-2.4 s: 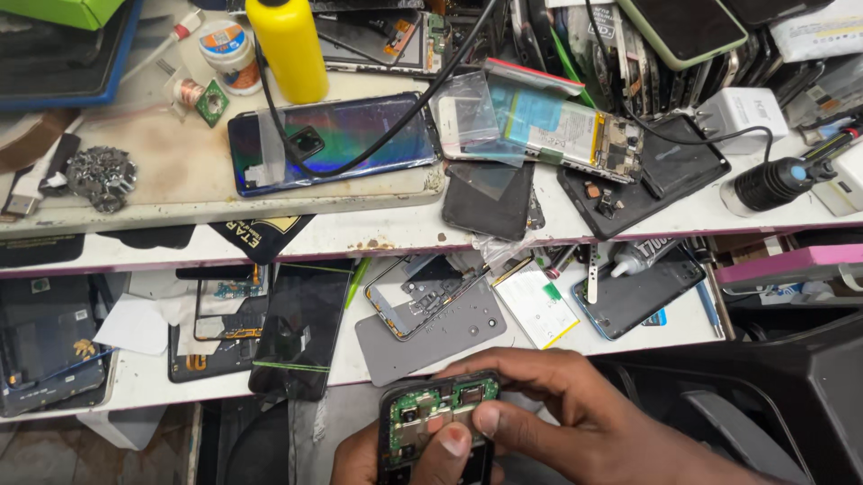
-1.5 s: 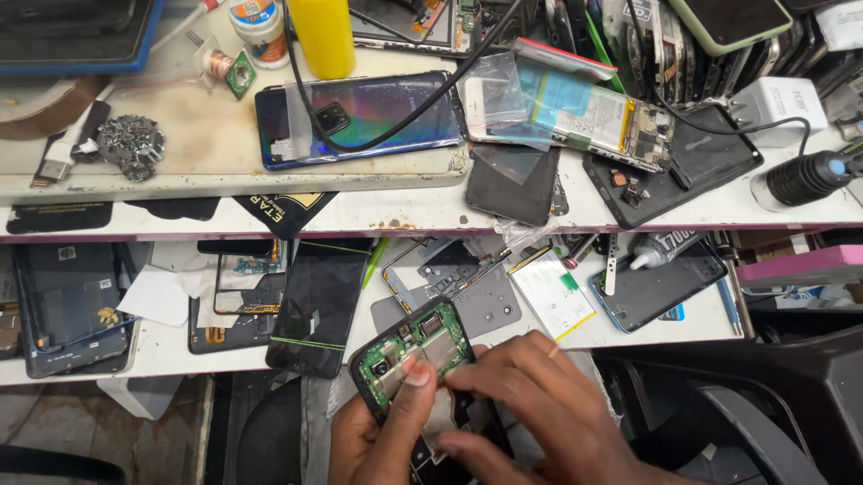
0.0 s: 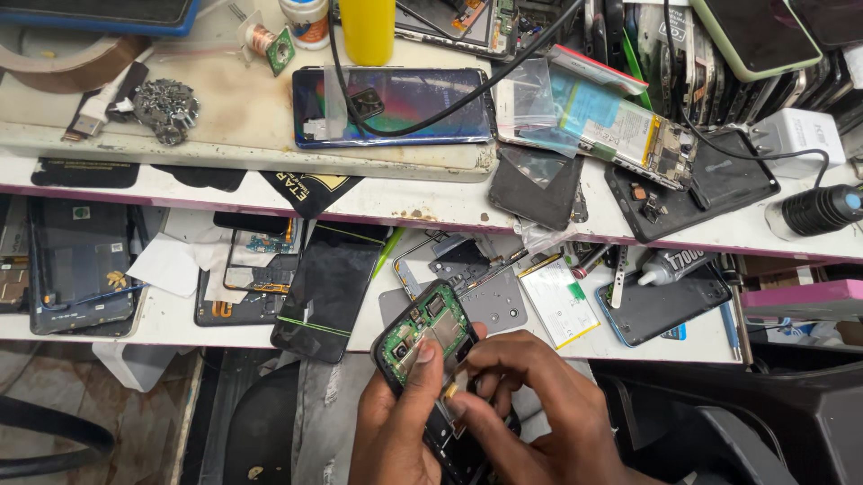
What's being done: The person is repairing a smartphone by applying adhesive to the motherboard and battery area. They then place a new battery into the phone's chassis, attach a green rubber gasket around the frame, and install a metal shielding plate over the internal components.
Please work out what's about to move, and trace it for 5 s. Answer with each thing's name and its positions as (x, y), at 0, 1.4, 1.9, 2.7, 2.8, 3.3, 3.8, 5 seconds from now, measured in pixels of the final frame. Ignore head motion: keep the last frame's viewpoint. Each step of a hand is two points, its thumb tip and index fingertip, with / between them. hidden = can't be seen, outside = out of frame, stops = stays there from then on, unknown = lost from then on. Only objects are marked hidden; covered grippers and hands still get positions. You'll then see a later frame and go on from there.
opened smartphone with green motherboard: (452, 397) (445, 389) (458, 397) (475, 401) (475, 401) (457, 400) (453, 403) (458, 408)
left hand: (426, 342)/(457, 324) (412, 333)/(454, 313) (430, 343)/(465, 331) (465, 368)/(478, 366) (465, 371)/(475, 371) (426, 358)/(456, 330) (433, 358)/(462, 333) (442, 352)/(467, 345)
right hand: (452, 405)/(471, 357) (461, 444)/(474, 356) (485, 399)/(487, 379) (498, 379)/(515, 375) (499, 379)/(517, 376) (485, 389)/(493, 380) (467, 396)/(468, 368) (471, 380)/(467, 357)

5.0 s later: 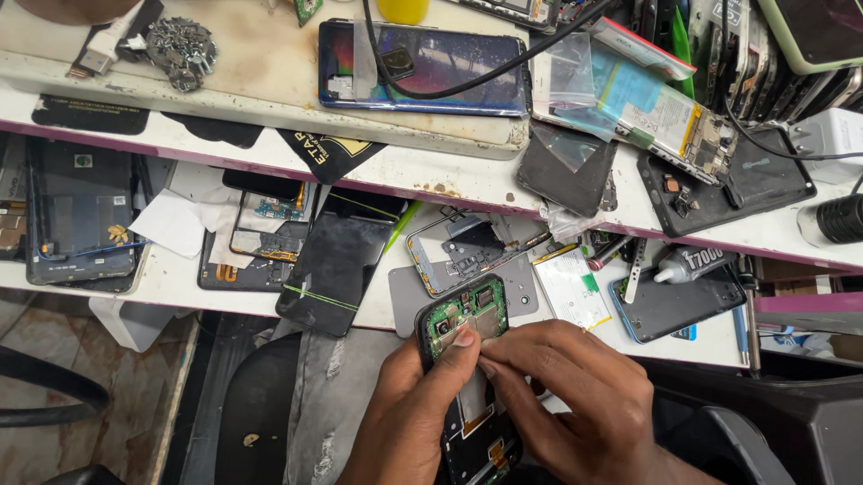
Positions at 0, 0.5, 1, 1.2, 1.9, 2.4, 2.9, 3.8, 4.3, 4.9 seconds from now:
opened smartphone with green motherboard: (473, 391) (472, 393) (468, 393) (469, 387) (483, 381) (494, 386) (494, 384) (490, 390) (488, 386) (494, 380)
left hand: (458, 332)/(480, 327) (460, 333)/(486, 321) (458, 331)/(491, 336) (463, 332)/(495, 331) (478, 338)/(491, 306) (490, 347)/(497, 313) (492, 347)/(499, 310) (482, 352)/(490, 297) (482, 363)/(478, 307) (486, 391)/(480, 288)
right hand: (490, 362)/(490, 339) (493, 364)/(491, 344) (488, 376)/(479, 341) (488, 376)/(483, 347) (493, 364)/(480, 322) (510, 371)/(491, 325) (513, 373)/(494, 323) (507, 380)/(487, 334) (505, 382)/(492, 335) (510, 353)/(491, 330)

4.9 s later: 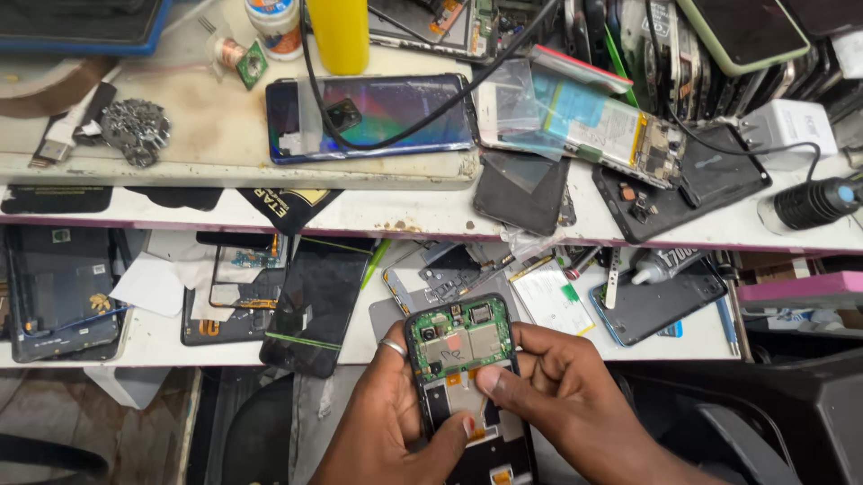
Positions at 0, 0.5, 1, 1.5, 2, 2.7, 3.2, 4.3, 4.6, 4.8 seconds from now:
opened smartphone with green motherboard: (471, 404) (465, 405) (456, 394) (480, 369) (484, 374) (377, 377) (378, 382) (416, 395) stops
white battery with green pull tab: (554, 299) (554, 299) (554, 299) (554, 299) (554, 299) (554, 299) (545, 292) (454, 417) (439, 428) (436, 425)
left hand: (462, 417)/(450, 313) (472, 414)/(449, 330) (449, 378)/(446, 336) (480, 424)/(448, 351) (498, 443)/(461, 349) (331, 307)/(409, 311) (338, 310)/(412, 310) (345, 308)/(437, 313) stops
right hand: (483, 376)/(467, 353) (481, 382)/(460, 356) (489, 398)/(458, 344) (512, 366)/(485, 315) (517, 371)/(492, 317) (550, 323)/(559, 320) (548, 316)/(586, 276) (479, 410)/(460, 407) (461, 418)/(440, 421) (458, 415)/(445, 414)

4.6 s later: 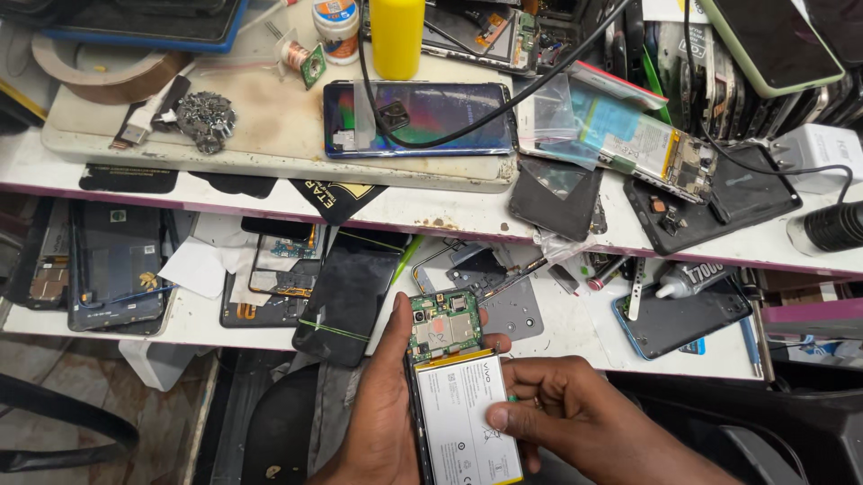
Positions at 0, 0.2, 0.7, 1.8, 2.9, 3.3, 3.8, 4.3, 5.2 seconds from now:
white battery with green pull tab: (467, 422) (464, 419) (468, 421) (466, 420) (467, 418) (463, 415) (457, 408) (458, 409) (458, 401)
left hand: (390, 303)/(478, 315) (385, 301)/(475, 312) (383, 304)/(477, 312) (392, 306)/(481, 313) (482, 394)/(489, 316) (485, 392)/(491, 321) (477, 391)/(491, 326) (474, 398)/(496, 338) (472, 398)/(484, 328)
right hand: (489, 414)/(467, 417) (486, 411)/(472, 411) (488, 415)/(470, 411) (492, 420)/(501, 379) (500, 418)/(503, 354) (494, 417)/(490, 357) (494, 417)/(489, 356) (491, 419)/(494, 358) (491, 419)/(487, 359)

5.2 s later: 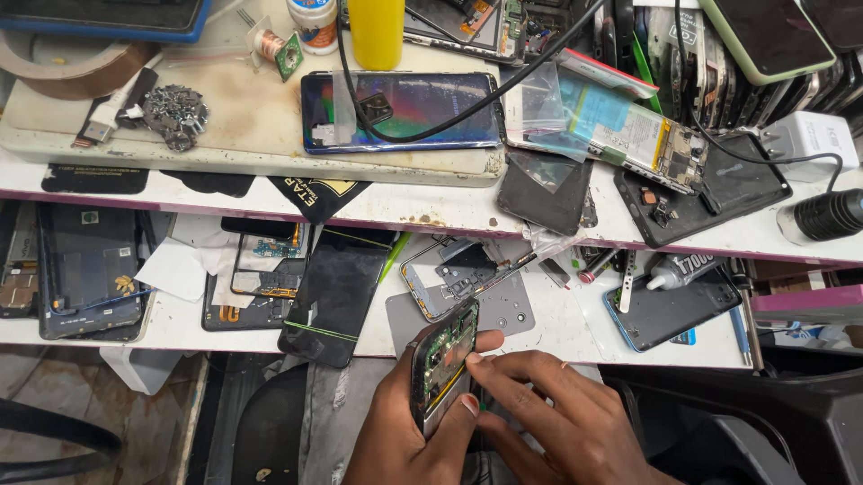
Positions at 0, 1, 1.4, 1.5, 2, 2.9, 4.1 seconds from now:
opened smartphone with green motherboard: (446, 391) (440, 395) (402, 375) (390, 375) (390, 378) (397, 376) (407, 384)
white battery with green pull tab: (445, 411) (442, 422) (412, 404) (403, 404) (401, 403) (408, 402) (417, 411)
left hand: (461, 401)/(472, 327) (461, 399)/(468, 331) (428, 379)/(430, 313) (414, 368)/(417, 312) (409, 365)/(412, 317) (417, 369)/(424, 319) (403, 318)/(436, 310)
right hand: (481, 421)/(475, 361) (474, 428)/(477, 366) (502, 380)/(514, 357) (531, 340)/(543, 325) (614, 283)/(604, 267) (618, 298)/(624, 282) (604, 290)/(619, 273)

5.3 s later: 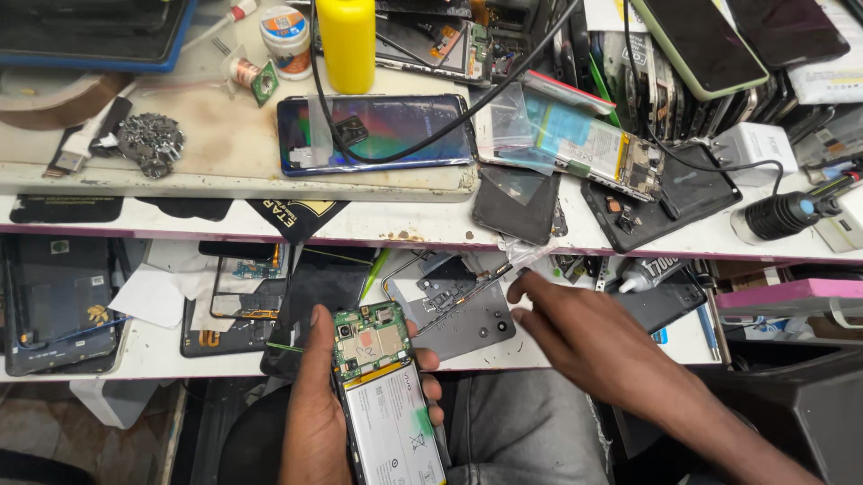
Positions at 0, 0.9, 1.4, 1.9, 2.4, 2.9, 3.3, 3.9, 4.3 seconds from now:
opened smartphone with green motherboard: (387, 407) (383, 404) (381, 403) (380, 407) (376, 404) (370, 397) (376, 402) (379, 403) (377, 417)
white battery with green pull tab: (395, 431) (390, 426) (387, 424) (386, 429) (383, 428) (378, 423) (382, 428) (383, 427) (383, 443)
gray phone mid-frame housing: (442, 287) (442, 287) (442, 287) (435, 290) (436, 294) (438, 291) (440, 290) (453, 294) (464, 302)
left hand: (307, 313)/(410, 325) (306, 318)/(404, 326) (304, 313)/(402, 328) (300, 310)/(399, 329) (297, 305)/(395, 328) (283, 291)/(392, 314) (297, 294)/(409, 319) (314, 314)/(413, 329) (306, 311)/(415, 332)
right hand: (520, 313)/(520, 298) (576, 281)/(588, 273) (534, 292)/(523, 275) (523, 289)/(521, 278) (521, 292)/(514, 272) (527, 301)/(511, 278) (524, 310)/(511, 289) (538, 314)/(528, 292) (556, 297)/(591, 273)

